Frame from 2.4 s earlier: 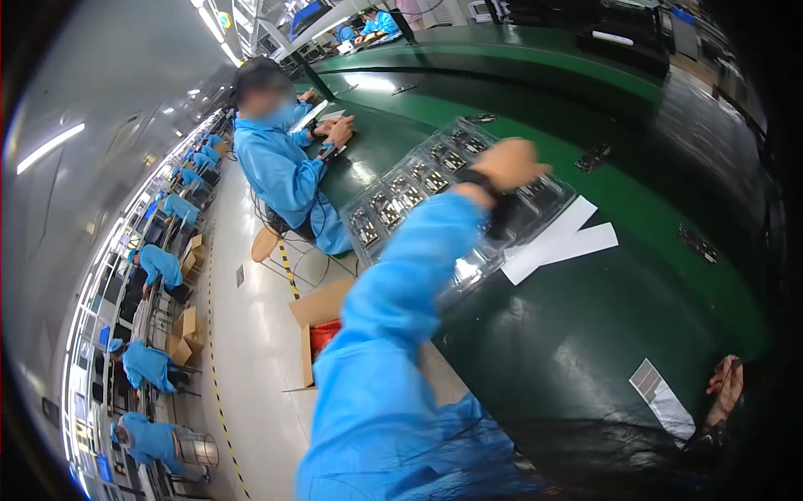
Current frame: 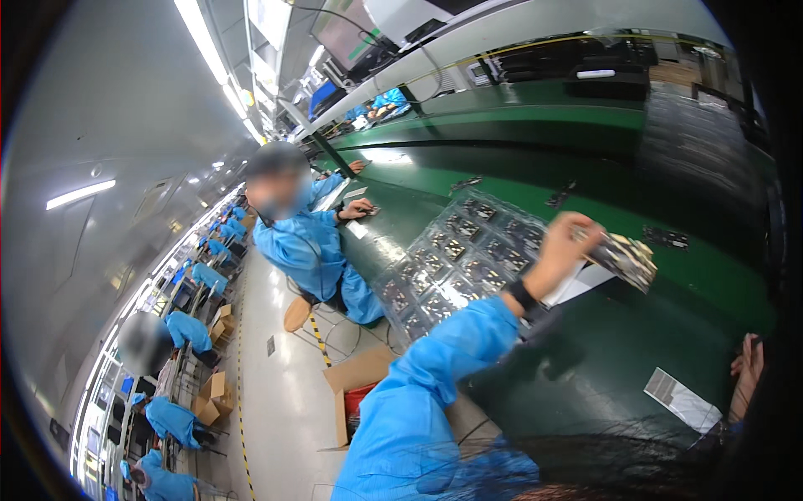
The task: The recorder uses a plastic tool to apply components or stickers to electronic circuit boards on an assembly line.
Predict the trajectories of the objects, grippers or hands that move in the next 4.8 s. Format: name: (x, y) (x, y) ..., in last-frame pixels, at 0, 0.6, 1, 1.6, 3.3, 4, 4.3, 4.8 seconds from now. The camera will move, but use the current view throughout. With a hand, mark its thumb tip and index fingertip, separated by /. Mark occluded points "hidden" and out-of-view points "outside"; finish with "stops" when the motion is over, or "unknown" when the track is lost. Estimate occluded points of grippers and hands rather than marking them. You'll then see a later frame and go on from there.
black plastic tweezers: hidden (731, 348) (724, 358) (727, 358) (734, 363) (693, 410) (710, 369) (703, 363)
black circuit board with gold pads: (620, 261) (648, 366) (667, 364) (660, 392) stops
black circuit board with gold pads: (620, 258) (655, 357) (665, 348) (665, 365) stops
black circuit board with gold pads: (621, 254) (659, 351) (656, 347) (664, 309) (672, 336) stops
left hand: (594, 234)/(584, 225) (641, 351)/(644, 334) (646, 327)/(651, 318) (661, 289)/(666, 282) (620, 495)/(658, 458) (623, 496)/(655, 466) (634, 488)/(661, 461) (638, 483)/(663, 428)
right hand: (748, 344)/(747, 337) (722, 350)/(722, 342) (715, 359)/(714, 350) (719, 358)/(717, 349) (718, 370)/(718, 361) (677, 421)/(680, 413) (700, 374)/(697, 375) (694, 367)/(691, 372)

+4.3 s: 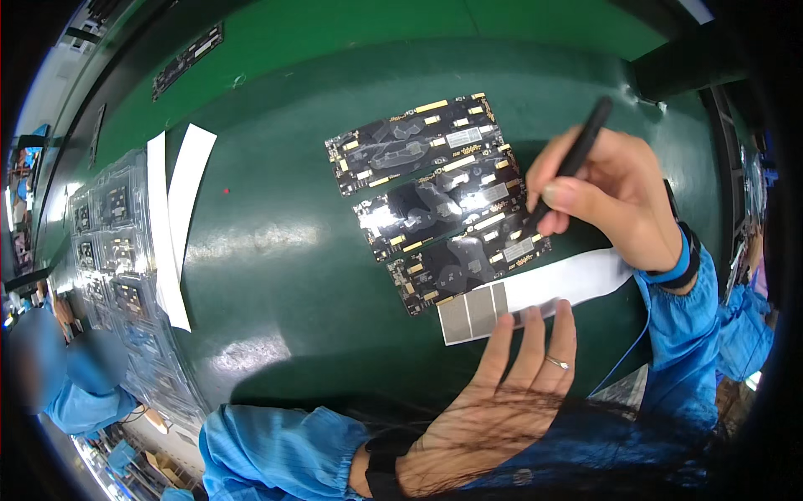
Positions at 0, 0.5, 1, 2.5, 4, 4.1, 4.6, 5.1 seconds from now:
black plastic tweezers: (567, 167) (535, 158) (541, 141) (551, 134) (571, 173) (563, 164) (546, 162) (472, 144)
left hand: (547, 389)/(561, 328) (545, 369)/(522, 287) (543, 348)/(516, 267) (540, 342)/(522, 261) (544, 379)/(545, 319) (547, 363)/(545, 297) (535, 365)/(518, 288) (484, 339)/(477, 270)
right hand: (546, 190)/(534, 185) (518, 179)/(514, 183) (525, 165)/(516, 176) (540, 154)/(532, 161) (563, 191)/(553, 192) (552, 185)/(544, 188) (533, 186)/(528, 193) (477, 200)/(488, 190)

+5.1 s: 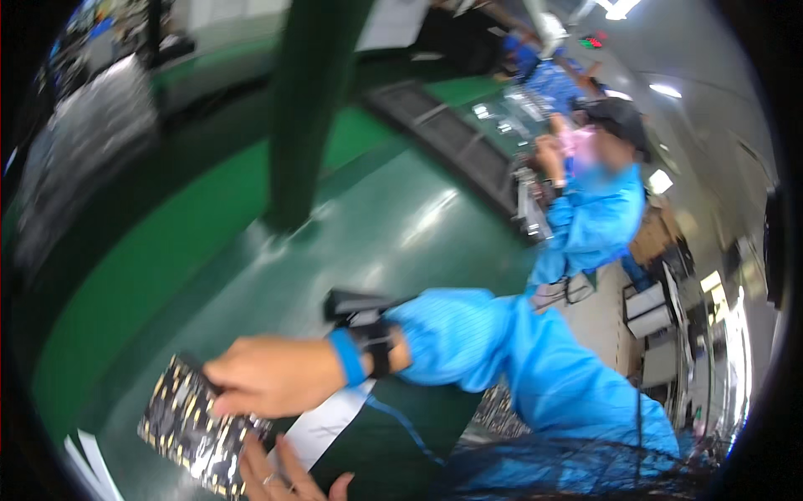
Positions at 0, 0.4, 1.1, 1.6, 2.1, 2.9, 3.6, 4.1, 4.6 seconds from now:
black plastic tweezers: (201, 376) (210, 368) (240, 343) (243, 360) (246, 336) (262, 252) (262, 369) (285, 399) (206, 349)
black circuit board with gold pads: (249, 445) (249, 445) (249, 445) (249, 445) (249, 445) (88, 315) (83, 336) stops
white backing strip with gray stickers: (320, 426) (320, 426) (320, 426) (320, 426) (320, 426) (320, 426) (291, 418) (277, 429) (277, 429)
left hand: (330, 469)/(273, 438) (324, 462)/(268, 431) (358, 456)/(297, 424) (361, 463)/(301, 430) (352, 463)/(297, 425) (171, 384)/(120, 348) (401, 463)/(332, 423) (407, 465)/(348, 426) (378, 456)/(306, 421)
right hand: (222, 411)/(235, 391) (213, 397)/(228, 391) (239, 366)/(244, 369) (243, 381)/(248, 379) (240, 359)/(247, 355) (252, 243)/(247, 261) (264, 397)/(251, 381) (294, 425)/(286, 416) (208, 368)/(211, 365)

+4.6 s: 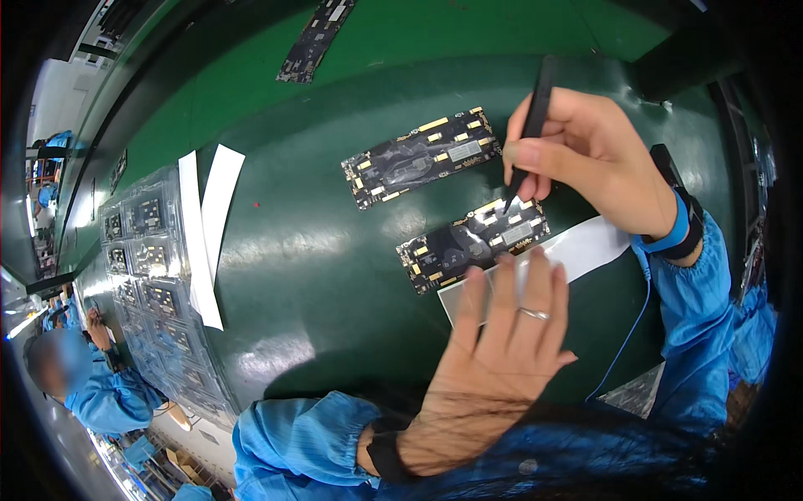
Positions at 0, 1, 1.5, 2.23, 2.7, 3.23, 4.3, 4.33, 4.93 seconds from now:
black plastic tweezers: (529, 132) (580, 144) (541, 160) (546, 173) (555, 175) (574, 221) (581, 170) (582, 161) (562, 146)
left hand: (559, 359)/(543, 278) (547, 344)/(508, 249) (552, 372)/(526, 296) (532, 351)/(501, 274) (539, 332)/(503, 252) (540, 377)/(538, 321) (539, 373)/(540, 312) (540, 372)/(541, 311) (546, 335)/(526, 254)
right hand: (520, 152)/(513, 152) (561, 184)/(548, 166) (527, 172)/(521, 170) (528, 177)/(528, 175) (527, 185)/(526, 179) (555, 254)/(549, 227) (559, 200)/(557, 186) (566, 174)/(564, 166) (549, 164)/(544, 157)

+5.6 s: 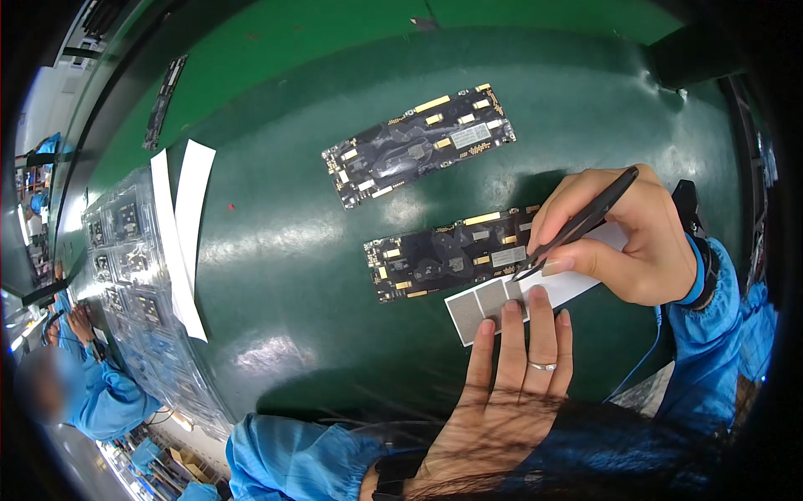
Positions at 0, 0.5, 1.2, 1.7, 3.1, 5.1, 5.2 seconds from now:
black plastic tweezers: (578, 223) (588, 201) (590, 168) (590, 165) hidden (606, 101) (602, 107)
black circuit board with gold pads: (418, 144) (418, 144) (418, 144) (418, 144) (418, 144) (476, 192) (477, 200)
left hand: (555, 379)/(554, 318) (550, 390)/(556, 317) (560, 373)/(548, 291) unknown
right hand: (553, 256)/(552, 236) (567, 239)/(563, 225) (576, 195)/(568, 180) (574, 187)/(567, 173) unknown

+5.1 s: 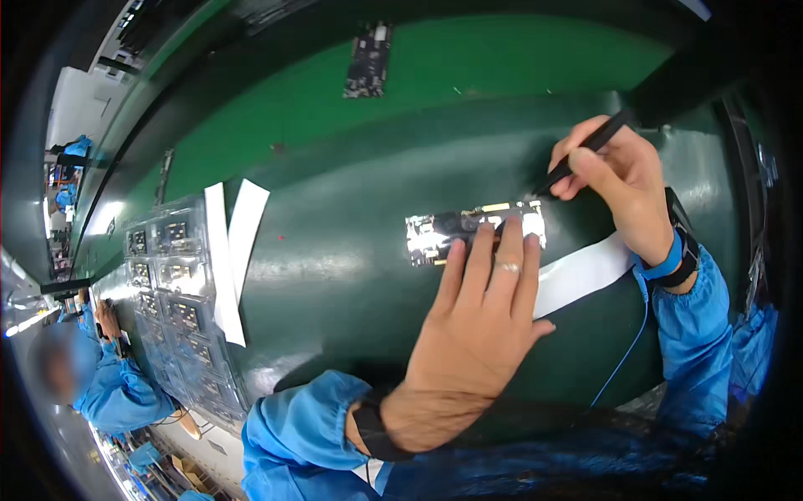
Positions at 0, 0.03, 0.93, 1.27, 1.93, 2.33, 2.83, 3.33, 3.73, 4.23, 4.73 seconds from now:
black plastic tweezers: (581, 153) (577, 158) (578, 173) (610, 181) (573, 221) (586, 186) (581, 190) (580, 189) (583, 227) (565, 238) (567, 172)
left hand: (534, 321)/(524, 239) (537, 329)/(528, 248) (548, 347)/(536, 258) (559, 383)/(556, 313) (550, 398)/(561, 335) (556, 341)/(542, 272) (553, 361)/(536, 282) (556, 346)/(538, 269) (563, 390)/(549, 316) (563, 397)/(550, 327) (569, 385)/(552, 316)
right hand: (578, 149)/(569, 145) (571, 160)/(562, 157) (564, 190)/(561, 180) (596, 198)/(587, 178) (560, 237)/(558, 229) (571, 191)/(572, 192) (566, 200)/(565, 199) (564, 206)/(562, 202) (563, 253)/(562, 233) (544, 270)/(545, 253) (549, 183)/(544, 175)

